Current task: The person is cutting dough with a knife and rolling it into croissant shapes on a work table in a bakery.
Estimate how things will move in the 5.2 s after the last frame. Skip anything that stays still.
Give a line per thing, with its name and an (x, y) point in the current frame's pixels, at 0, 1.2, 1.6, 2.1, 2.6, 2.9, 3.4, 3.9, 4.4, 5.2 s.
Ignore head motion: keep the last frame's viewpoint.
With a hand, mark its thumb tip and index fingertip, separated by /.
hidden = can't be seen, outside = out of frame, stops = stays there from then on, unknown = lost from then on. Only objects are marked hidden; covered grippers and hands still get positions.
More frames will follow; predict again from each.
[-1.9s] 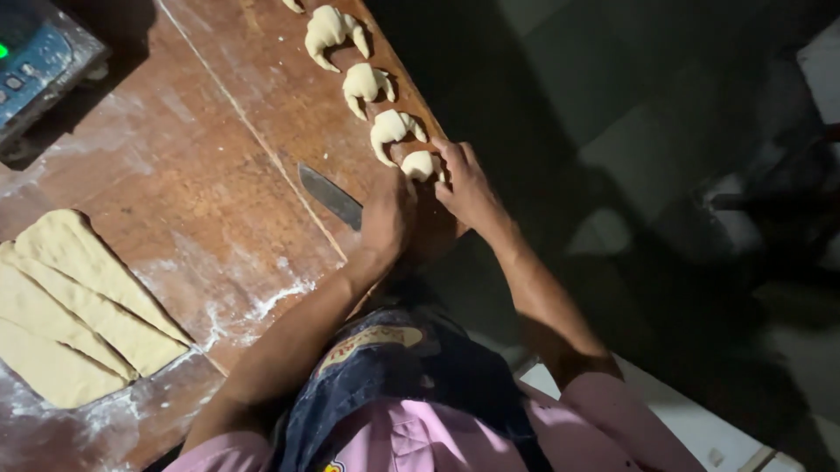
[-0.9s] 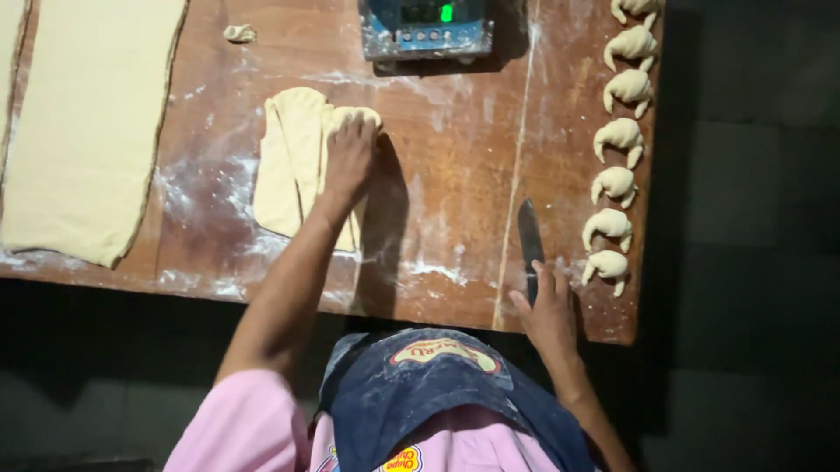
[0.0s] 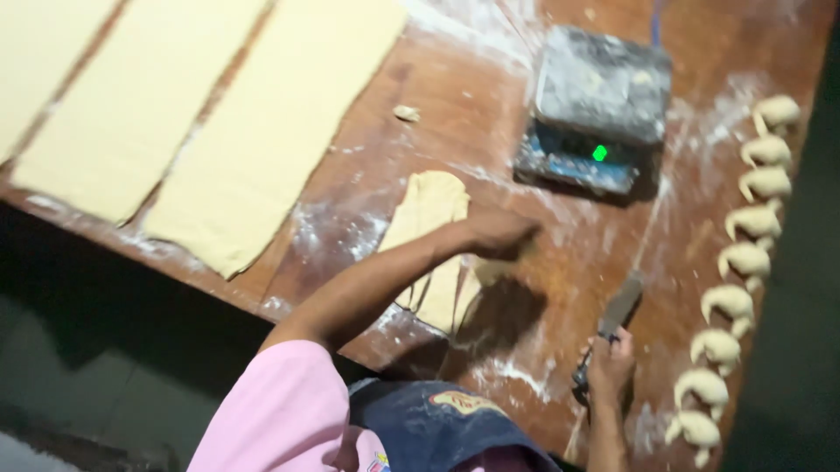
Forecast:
black-handled knife: (610, 325) (611, 305) (571, 300) (552, 279) (552, 279) (552, 279) (552, 279) (556, 276) (600, 339) (591, 381)
triangular piece of croissant dough: (495, 266) (597, 100) (597, 100) (597, 100) (593, 101) (591, 100) (600, 100) (588, 110) (656, 159) (523, 281)
small dough scrap: (407, 114) hidden (420, 131) (571, 167) hidden hidden hidden hidden hidden hidden
left hand: (524, 240)/(526, 232) (462, 86)/(460, 79) (421, 127)/(415, 120) (565, 170)/(567, 156) (580, 100)/(579, 96) (568, 95)/(583, 73) (572, 79)/(573, 57) (561, 91)/(551, 75) (674, 129)/(658, 122) (521, 335)/(513, 319)
right hand: (594, 338)/(602, 325) (598, 322)/(609, 310) (568, 302)/(580, 285) (581, 177)/(577, 168) (612, 97)/(609, 84) (625, 103)/(610, 90) (628, 161)/(627, 147) (550, 299)/(573, 280) (577, 360)/(579, 353) (565, 399)/(571, 397)

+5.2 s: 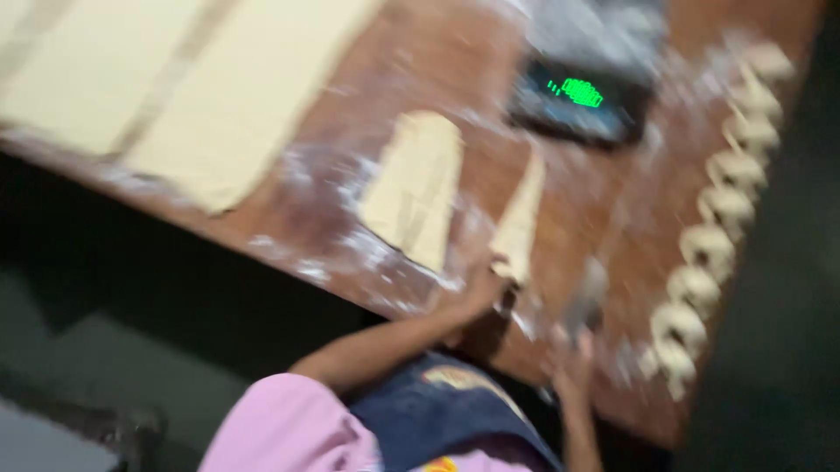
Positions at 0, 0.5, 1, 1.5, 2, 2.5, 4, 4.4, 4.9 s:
black-handled knife: (580, 319) (519, 327) (512, 342) (593, 309) stops
left hand: (514, 277)/(506, 262) (510, 284)/(514, 268) (506, 285)/(506, 273) (503, 278)/(509, 254) (499, 253)/(496, 245) (493, 241)/(495, 234) (528, 265)/(511, 209) (520, 285)/(505, 226) (521, 266)/(507, 206)
right hand: (555, 334)/(561, 333) (506, 346)/(521, 339) (511, 362)/(524, 356) (545, 302)/(559, 276) (541, 266)/(546, 258) (543, 252)/(551, 242) (512, 257)/(553, 223) (517, 274)/(549, 243) (515, 253)/(553, 224)

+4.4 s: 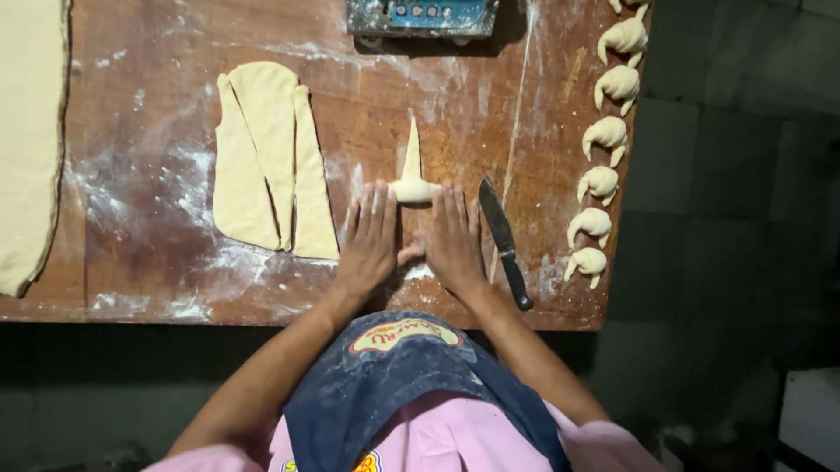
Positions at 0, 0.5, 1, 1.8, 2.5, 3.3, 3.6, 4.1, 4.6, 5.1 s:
triangular piece of croissant dough: (413, 187) (409, 169) (408, 147) (409, 110) (458, 109) outside outside stops
left hand: (423, 248)/(386, 188) (418, 226)/(380, 165) (418, 208)/(372, 147) (399, 144)/(376, 87) (445, 119)/(439, 101) outside (546, 2)/outside (262, 97)/(264, 79) (266, 83)/(256, 71) (260, 80)/(256, 61)
right hand: (419, 229)/(441, 188) (409, 209)/(440, 165) (406, 192)/(442, 147) (425, 138)/(438, 101) (467, 127)/(466, 97) outside outside (489, 190)/(488, 177) (390, 251)/(390, 234) (301, 172)/(291, 139)

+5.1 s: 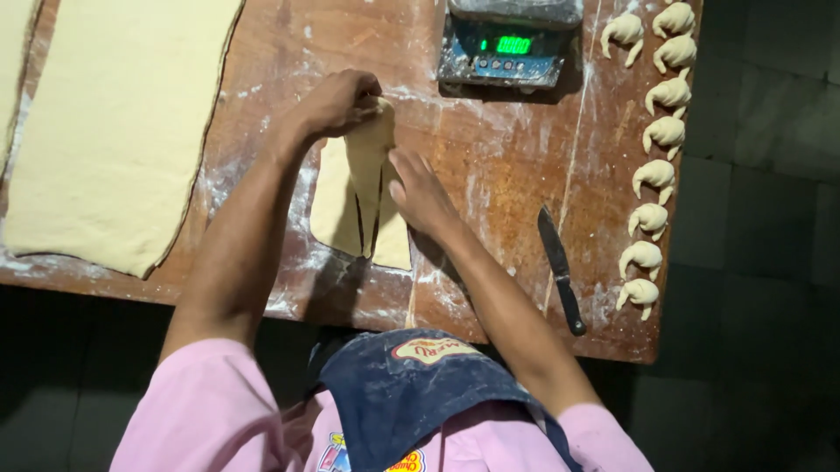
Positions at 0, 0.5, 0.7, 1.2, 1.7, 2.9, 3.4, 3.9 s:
black-handled knife: (560, 270) (560, 270) (560, 270) (560, 270) (560, 270) (572, 279) (567, 289) (535, 318)
triangular piece of croissant dough: (367, 157) (447, 83) (491, 5) outside outside outside (591, 88) (502, 222)
left hand: (375, 109)/(373, 94) (460, 57)/(462, 47) outside outside outside outside (591, 28)/(581, 31) (494, 281)/(492, 271)
right hand: (396, 187)/(391, 158) (458, 113)/(429, 88) (478, 94)/(466, 83) outside (544, 9)/outside (564, 286)/(577, 279) (567, 313)/(576, 306) (532, 338)/(530, 336)

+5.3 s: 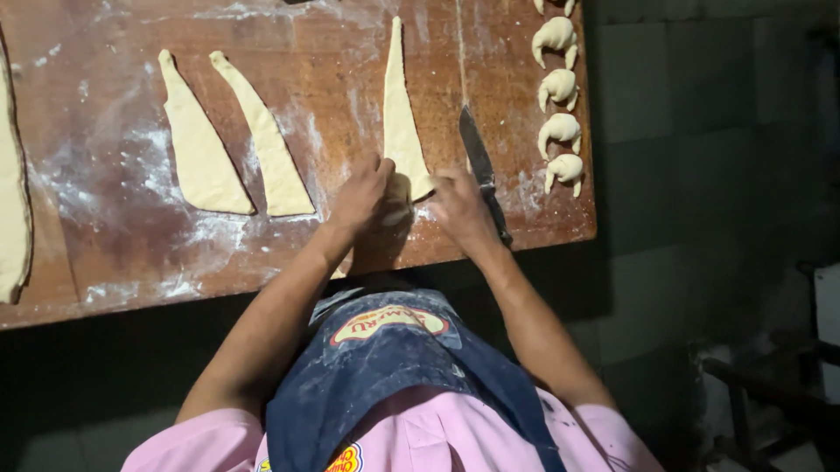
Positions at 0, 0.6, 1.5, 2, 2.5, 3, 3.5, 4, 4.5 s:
triangular piece of croissant dough: (402, 138) (399, 126) (397, 113) (398, 149) (396, 138) (390, 116) (390, 90) (391, 73) (393, 44)
left hand: (392, 192)/(387, 174) (386, 184)/(384, 171) (385, 169)/(382, 129) (410, 195)/(374, 146) (407, 197)/(365, 136) (400, 175)/(356, 116) (398, 142)/(351, 78) (401, 121)/(353, 56) (404, 69)/outside
right hand: (435, 202)/(435, 175) (426, 175)/(424, 167) (420, 161)/(419, 126) (397, 190)/(424, 138) (402, 188)/(425, 135) (392, 165)/(421, 116) (388, 132)/(426, 87) (387, 114)/(429, 67) (389, 75)/(439, 6)

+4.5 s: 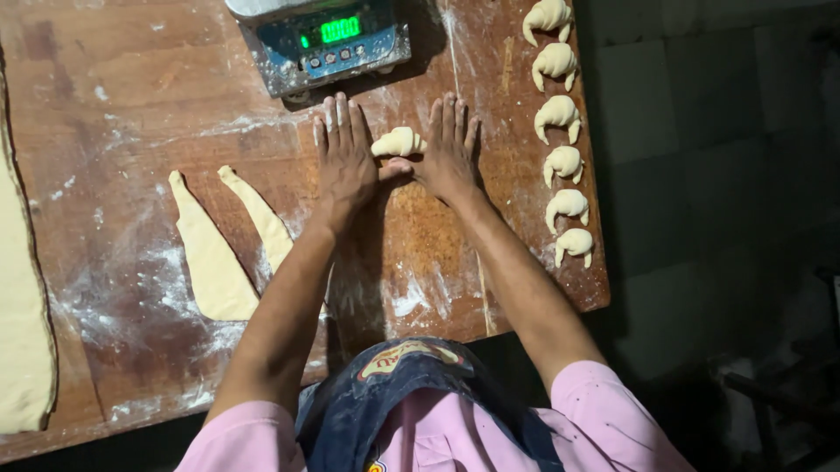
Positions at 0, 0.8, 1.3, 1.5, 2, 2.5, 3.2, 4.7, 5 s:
black-handled knife: (493, 253) (493, 253) (493, 253) (493, 253) (491, 241) (527, 100) (526, 94) (476, 166) (476, 166)
triangular piece of croissant dough: (399, 143) (402, 137) (485, 20) (485, 9) stops
left hand: (411, 169)/(348, 104) (388, 149)/(381, 133) (477, 39)/(463, 22) (470, 33)/(467, 3) (510, 59)/(496, 36) (496, 44)/(486, 28) (464, 86)/(460, 83) (462, 35)/(480, 23) (474, 38)/(483, 30)
right hand: (395, 168)/(442, 101) (409, 157)/(412, 120) (493, 37)/(494, 6) (494, 31)/outside (490, 267)/(508, 225) (536, 127)/(542, 118) (524, 123)/(534, 104) (507, 45)/(508, 25) (503, 40)/(501, 28)

